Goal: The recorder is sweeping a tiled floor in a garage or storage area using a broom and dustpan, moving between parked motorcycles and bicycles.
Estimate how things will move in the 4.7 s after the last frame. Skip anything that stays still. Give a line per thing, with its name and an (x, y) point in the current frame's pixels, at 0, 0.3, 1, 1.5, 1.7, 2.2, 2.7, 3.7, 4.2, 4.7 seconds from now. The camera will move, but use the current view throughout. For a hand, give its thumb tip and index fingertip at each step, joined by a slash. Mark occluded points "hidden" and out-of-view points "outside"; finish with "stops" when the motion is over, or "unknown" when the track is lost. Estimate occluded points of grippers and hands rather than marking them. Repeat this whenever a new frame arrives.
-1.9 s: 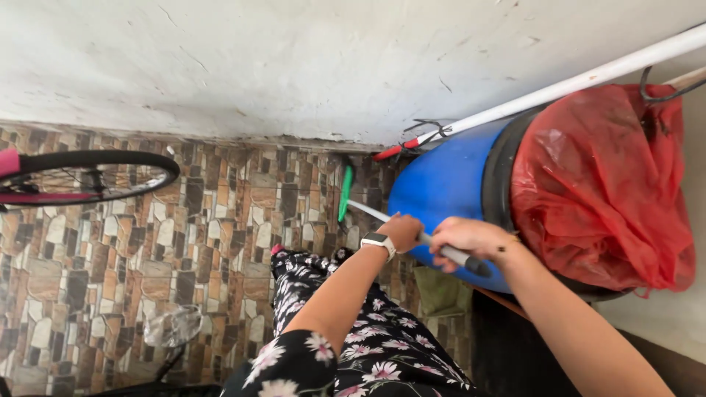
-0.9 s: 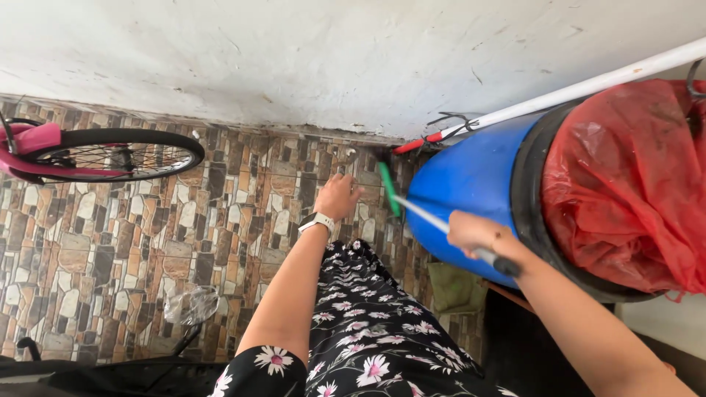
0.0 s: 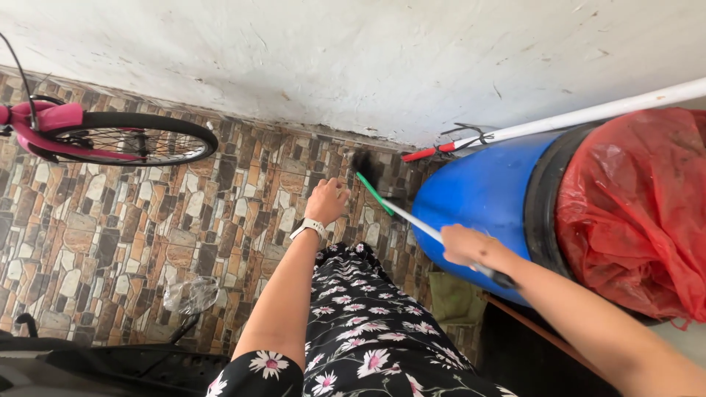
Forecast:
broom with green head and gray handle: (417, 223) (406, 206) (380, 211) (379, 211) (405, 192) (351, 224) (312, 230) (276, 164) (259, 164) (252, 150)
left hand: (347, 191)/(338, 186) (338, 194)/(328, 190) (323, 200)/(312, 196) (321, 201)/(310, 194) (318, 202)/(307, 196) (304, 212)/(291, 205) (290, 216)/(275, 207) (257, 218)/(242, 212) (247, 225)/(233, 220) (249, 216)/(234, 214)
right hand: (451, 252)/(452, 250) (437, 246)/(439, 242) (428, 240)/(425, 240) (425, 243)/(422, 239) (439, 229)/(440, 222) (392, 249)/(387, 246) (344, 258)/(342, 252) (311, 197)/(310, 189) (302, 181)/(300, 176) (288, 172)/(288, 165)

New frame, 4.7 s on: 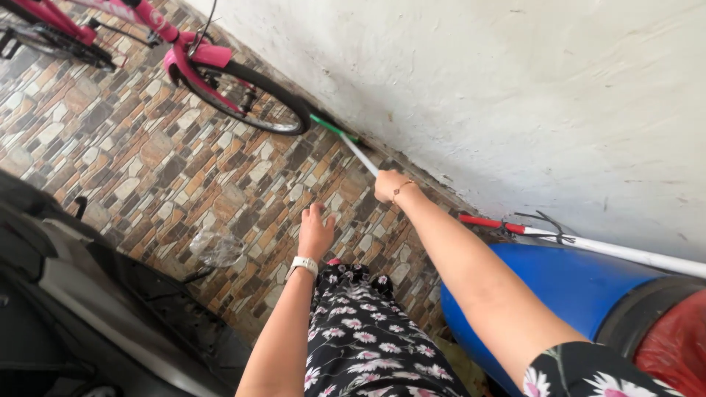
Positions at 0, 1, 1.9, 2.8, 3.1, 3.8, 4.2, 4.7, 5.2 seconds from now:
broom with green head and gray handle: (363, 158) (392, 231) (472, 226) (472, 255) (474, 258) (523, 292) (510, 308) (437, 292) (442, 261)
left hand: (334, 215)/(321, 205) (354, 219)/(341, 209) (403, 221)/(393, 206) (422, 227)/(414, 210) (427, 231)/(419, 217) (430, 233)/(422, 219) (439, 234)/(430, 219) (426, 239)/(417, 226) (404, 238)/(395, 226)
right hand: (385, 191)/(386, 184) (443, 271)/(436, 271) (507, 289)/(505, 285) (510, 322)/(506, 313) (499, 313)/(495, 307) (552, 350)/(546, 350) (549, 379)/(552, 392) (476, 359)/(469, 357) (468, 313)/(472, 319)

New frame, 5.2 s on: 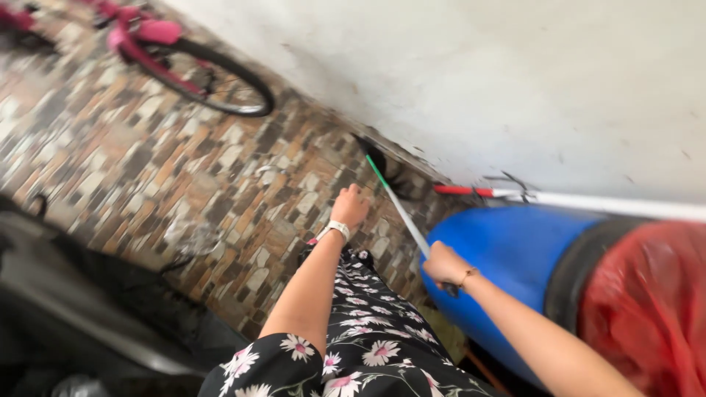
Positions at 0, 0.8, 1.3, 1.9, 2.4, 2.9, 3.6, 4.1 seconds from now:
broom with green head and gray handle: (404, 216) (341, 200) (248, 196) (248, 187) (105, 202) (184, 215) (153, 165) (285, 248)
crumpled clear plastic bag: (192, 235) (192, 235) (192, 235) (192, 235) (192, 235) (192, 235) (84, 249) hidden
left hand: (367, 199)/(359, 188) (293, 204)/(279, 202) (247, 181)/(234, 181) (198, 185)/(185, 185) (155, 208)/(122, 181) (216, 195)/(214, 195) (239, 241)/(240, 257) (308, 277)/(308, 291)
right hand: (430, 262)/(434, 268) (382, 221)/(386, 223) (292, 202)/(296, 205) (282, 206)/(292, 210) (162, 197)/(169, 196) (174, 178)/(187, 178) (168, 121)/(167, 119) (285, 212)/(283, 209)

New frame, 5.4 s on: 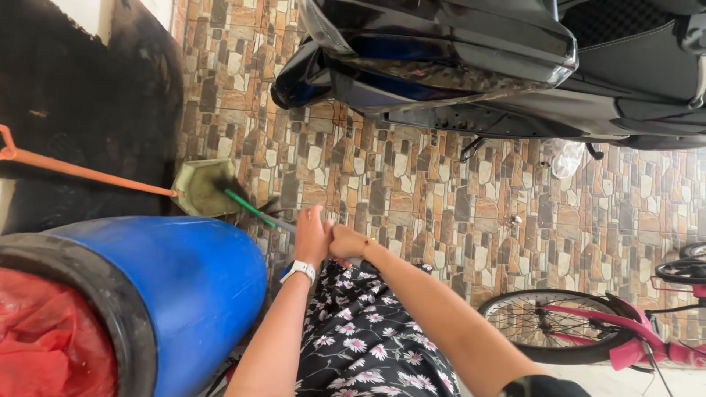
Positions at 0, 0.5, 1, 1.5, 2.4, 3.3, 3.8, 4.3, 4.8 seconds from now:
broom with green head and gray handle: (281, 224) (415, 174) (495, 222) (575, 244) (683, 269) (695, 258) (683, 263) (692, 236) outside
crumpled clear plastic bag: (565, 157) (565, 157) (565, 157) (565, 157) (653, 166) (652, 158) (652, 158) (652, 158) (677, 145)
left hand: (331, 222)/(320, 207) (357, 220)/(349, 205) (407, 218)/(402, 202) (466, 210)/(462, 194) (579, 226)/(572, 211) (645, 223)/(644, 205) (655, 213)/(655, 197) (647, 201)/(647, 186) (633, 168)/(634, 152)
right hand: (336, 252)/(333, 254) (440, 200)/(439, 206) (519, 253)/(518, 263) (592, 278)/(590, 285) (684, 323)/(682, 326) (670, 282)/(667, 291) (685, 269)/(683, 271) (704, 281)/(696, 286) outside/(705, 215)

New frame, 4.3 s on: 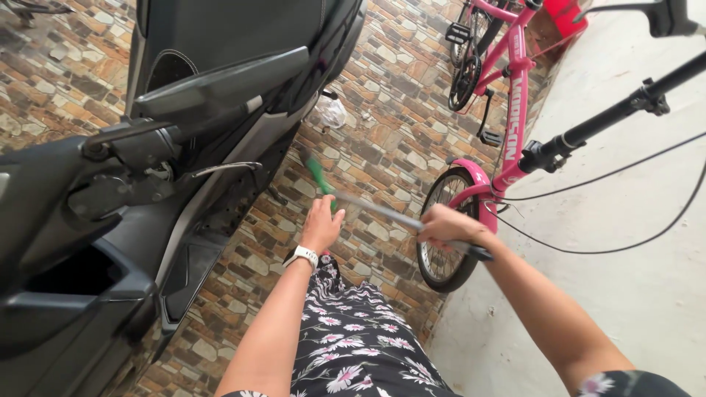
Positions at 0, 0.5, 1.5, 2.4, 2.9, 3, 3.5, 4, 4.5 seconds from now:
broom with green head and gray handle: (384, 212) (371, 129) (382, 118) (383, 144) (395, 206) (390, 195) (387, 141) (404, 122) (360, 171)
crumpled clear plastic bag: (330, 112) (333, 92) (342, 61) (356, 54) stops
left hand: (343, 212)/(333, 197) (309, 204)/(297, 189) (301, 207)/(286, 189) (325, 190)/(309, 168) (345, 204)/(328, 183) (344, 204)/(327, 183) (344, 199)/(330, 177) (340, 191)/(329, 171) (331, 192)/(319, 175)
right hand: (421, 239)/(425, 240) (387, 149)/(388, 146) (402, 143)/(404, 139) (413, 179)/(415, 181) (423, 256)/(417, 256) (413, 244)/(413, 250) (398, 193)/(395, 195) (412, 150)/(411, 154) (368, 204)/(363, 209)

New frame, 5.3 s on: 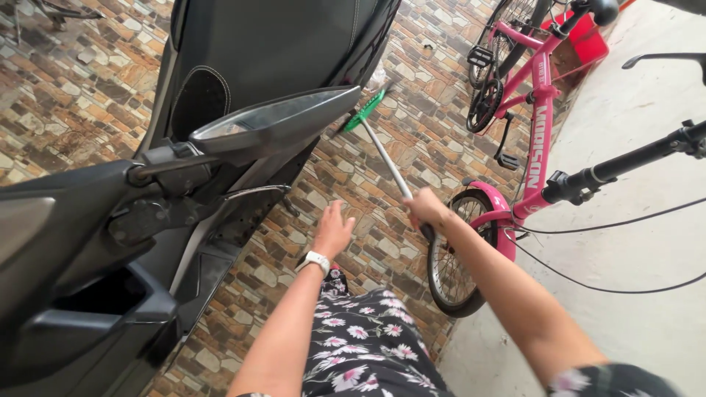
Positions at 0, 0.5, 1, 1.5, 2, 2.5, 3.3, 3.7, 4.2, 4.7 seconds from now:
broom with green head and gray handle: (387, 161) (336, 216) (408, 141) (414, 168) (422, 143) (450, 133) (317, 368) (262, 317) (290, 296) (343, 282)
left hand: (352, 219)/(340, 201) (371, 214)/(361, 199) (361, 190)/(346, 180) (372, 183)/(358, 176) (362, 200)/(352, 197) (365, 205)/(355, 203) (292, 367)/(283, 361) outside/(279, 393) (293, 382)/(282, 374) (308, 316)/(288, 306)
right hand: (402, 199)/(405, 208) (396, 247)/(394, 251) (432, 149)/(434, 152) (456, 184)/(457, 184) (452, 149)/(454, 151) (484, 149)/(490, 159) (337, 359)/(344, 355) (285, 315)/(289, 316) (317, 296)/(321, 299) (375, 282)/(377, 287)

